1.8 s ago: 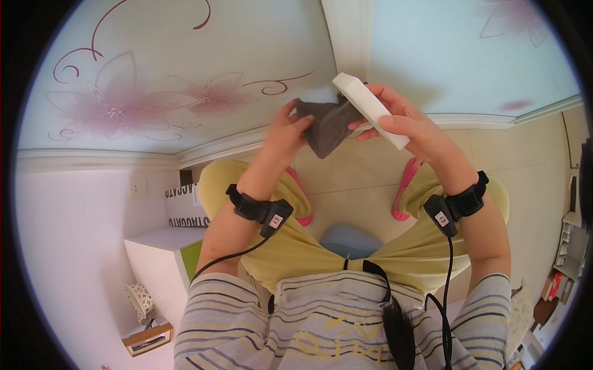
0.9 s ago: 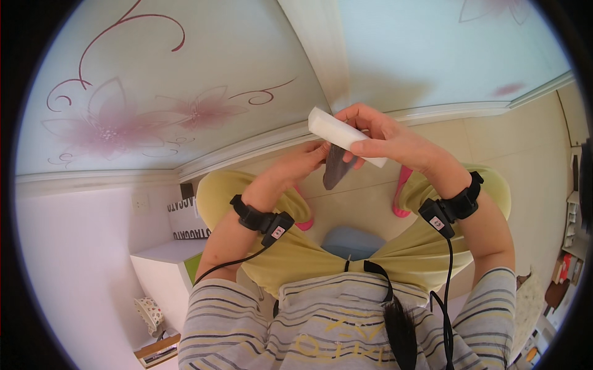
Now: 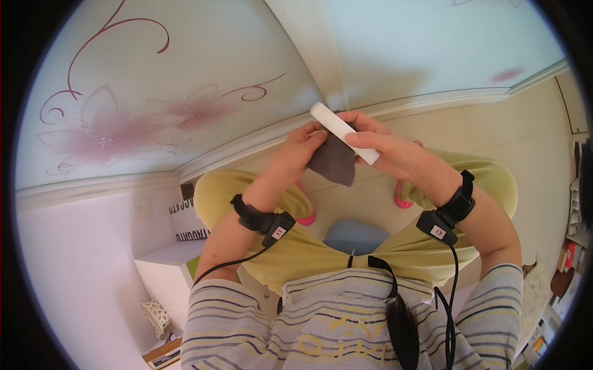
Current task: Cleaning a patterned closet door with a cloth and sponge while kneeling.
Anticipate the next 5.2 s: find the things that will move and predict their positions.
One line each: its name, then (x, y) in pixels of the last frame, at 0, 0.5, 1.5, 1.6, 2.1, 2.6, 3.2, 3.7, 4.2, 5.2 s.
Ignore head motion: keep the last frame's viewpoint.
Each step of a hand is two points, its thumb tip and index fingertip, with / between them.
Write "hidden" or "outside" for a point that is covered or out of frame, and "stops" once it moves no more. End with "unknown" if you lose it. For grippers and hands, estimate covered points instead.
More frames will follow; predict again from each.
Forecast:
gray cloth: (334, 160) (341, 137) (316, 109) (247, 68) (320, 92) (338, 126) (346, 107) outside outside (340, 20)
white sponge: (344, 132) (356, 75) (369, 65) (375, 50) (405, 64) (420, 57) (444, 74) (437, 65) (442, 59) (418, 60)
left hand: (325, 128)/(331, 125) (332, 128)/(340, 126) (312, 115)/(296, 103) (260, 83)/(222, 73) (309, 108)/(318, 94) (334, 137)/(334, 131) (325, 101)/(330, 102) (205, 0)/outside (316, 15)/outside (324, 34)/(340, 22)
right hand: (345, 134)/(331, 124) (366, 93)/(359, 52) (384, 80)/(369, 42) (383, 72)/(388, 21) (383, 58)/(393, 30) (372, 52)/(393, 27) (423, 43)/(443, 35) (428, 34)/(439, 26) (445, 33)/(439, 39) (431, 50)/(422, 53)

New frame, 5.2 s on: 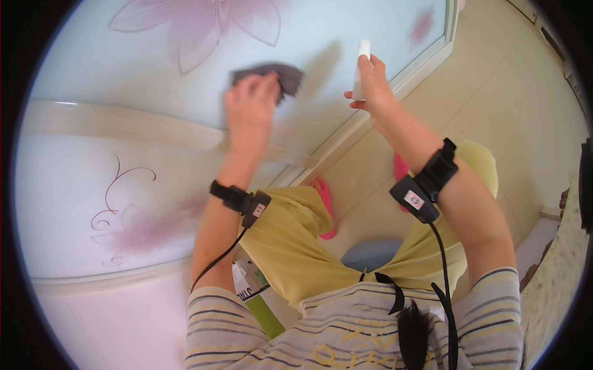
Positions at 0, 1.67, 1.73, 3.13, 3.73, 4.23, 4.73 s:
gray cloth: (275, 79) (434, 173) (440, 169) hidden (392, 243) (339, 163) (304, 165)
white sponge: (361, 70) (392, 61) (391, 58) hidden (375, 93) (245, 249) (222, 277)
left hand: (270, 97)/(275, 81) (470, 242)/(456, 226) (475, 252)/(458, 235) unknown
right hand: (361, 56)/(366, 60) (386, 48)/(387, 54) (387, 43)/(387, 50) outside (357, 80)/(371, 66) (254, 269)/(242, 217) (234, 292)/(223, 252)

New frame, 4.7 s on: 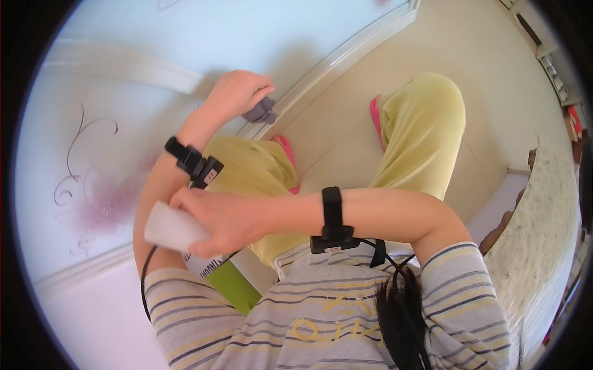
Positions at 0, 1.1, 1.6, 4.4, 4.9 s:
gray cloth: (260, 111) (272, 83) (288, 70) hidden (264, 41)
white sponge: (176, 230) (282, 120) (340, 61) hidden (348, 30)
left hand: (269, 89)/(265, 90) (265, 60)/(267, 65) (291, 61)/(287, 60) unknown
right hand: (191, 246)/(176, 201) (299, 92)/(255, 120) (342, 54)/(341, 59) unknown

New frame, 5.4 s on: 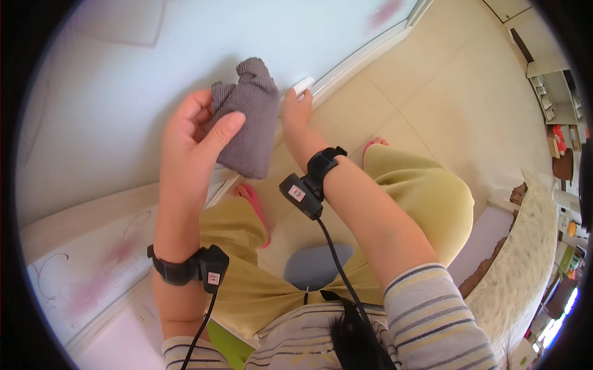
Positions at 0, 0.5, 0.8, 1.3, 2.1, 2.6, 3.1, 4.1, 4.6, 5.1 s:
gray cloth: (246, 120) (251, 126) (248, 114) (243, 108) (372, 71) (299, 114) outside (375, 32) outside outside
white sponge: (301, 88) (346, 48) (289, 95) (259, 134) (342, 108) (357, 116) (347, 82) (450, 67) (459, 68) (430, 56)
left hand: (238, 107)/(232, 88) (242, 130)/(236, 108) (244, 119)/(237, 99) (240, 108)/(233, 88) (360, 74)/(369, 68) (296, 126)/(295, 122) (363, 6)/outside (363, 35)/(371, 24) outside (333, 68)/(342, 58)
right hand: (291, 88)/(304, 88) (330, 54)/(344, 56) (281, 98)/(299, 89) (258, 136)/(271, 117) (358, 123)/(350, 94) (371, 142)/(353, 109) (366, 101)/(341, 84) (467, 77)/(432, 64) (481, 84)/(443, 65) (452, 64)/(416, 53)

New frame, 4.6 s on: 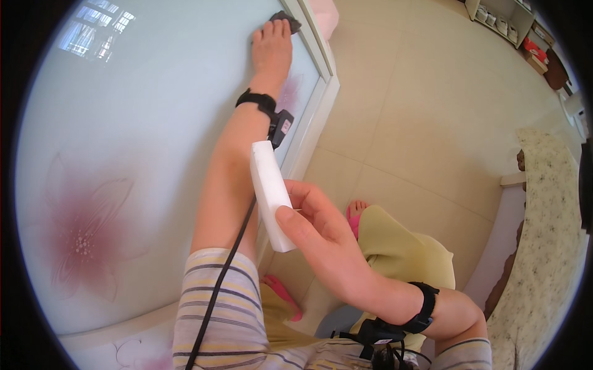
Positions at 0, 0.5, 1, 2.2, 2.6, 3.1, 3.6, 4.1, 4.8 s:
gray cloth: (284, 23) (200, 81) (94, 255) (230, 322) (232, 322) (224, 324) (200, 330) (206, 319) (208, 314)
white sponge: (271, 194) (262, 189) (243, 198) (170, 203) (167, 244) (180, 290) (173, 250) (200, 288) (198, 293)
left hand: (284, 43)/(286, 27) (277, 170)/(280, 156) (113, 277)/(90, 260) (232, 328)/(225, 328) (235, 326)/(228, 327) (228, 329)/(221, 329) (210, 339)/(203, 335) (216, 326)/(205, 328) (217, 319)/(209, 322)
right hand: (278, 207)/(276, 187) (265, 195)/(264, 181) (237, 203)/(245, 180) (218, 229)/(161, 213) (213, 260)/(163, 272) (217, 282)/(167, 294) (228, 263)/(157, 266) (231, 276)/(181, 292) (231, 285)/(174, 297)

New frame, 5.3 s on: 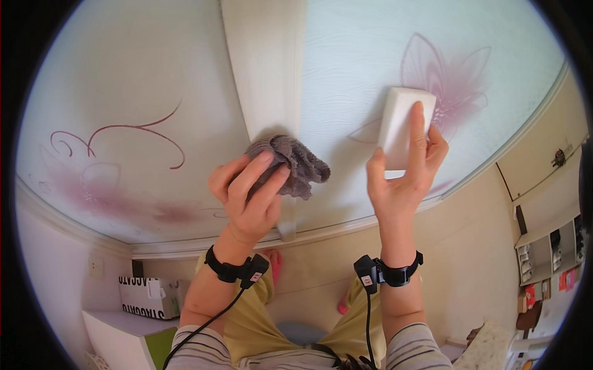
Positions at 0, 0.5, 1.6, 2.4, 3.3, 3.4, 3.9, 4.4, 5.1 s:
gray cloth: (287, 166) (285, 167) (281, 164) (261, 170) (277, 176) (278, 175) (279, 172) (282, 171) (274, 168)
white sponge: (406, 128) (346, 142) (445, 121) (401, 117) (334, 108) (405, 100) (393, 131) (413, 158) (339, 201)
left hand: (267, 180)/(285, 168) (263, 180)/(283, 169) (264, 180)/(280, 169) (249, 182)/(261, 172) (261, 187)/(276, 181) (261, 187)/(278, 181) (261, 184)/(280, 177) (264, 184)/(283, 175) (260, 179)/(276, 171)
right hand: (376, 159)/(403, 107) (360, 166)/(379, 117) (418, 139)/(448, 117) (385, 153)/(414, 119) (346, 153)/(344, 113) (390, 140)/(413, 104) (376, 166)/(384, 135) (396, 179)/(411, 153) (343, 223)/(348, 198)

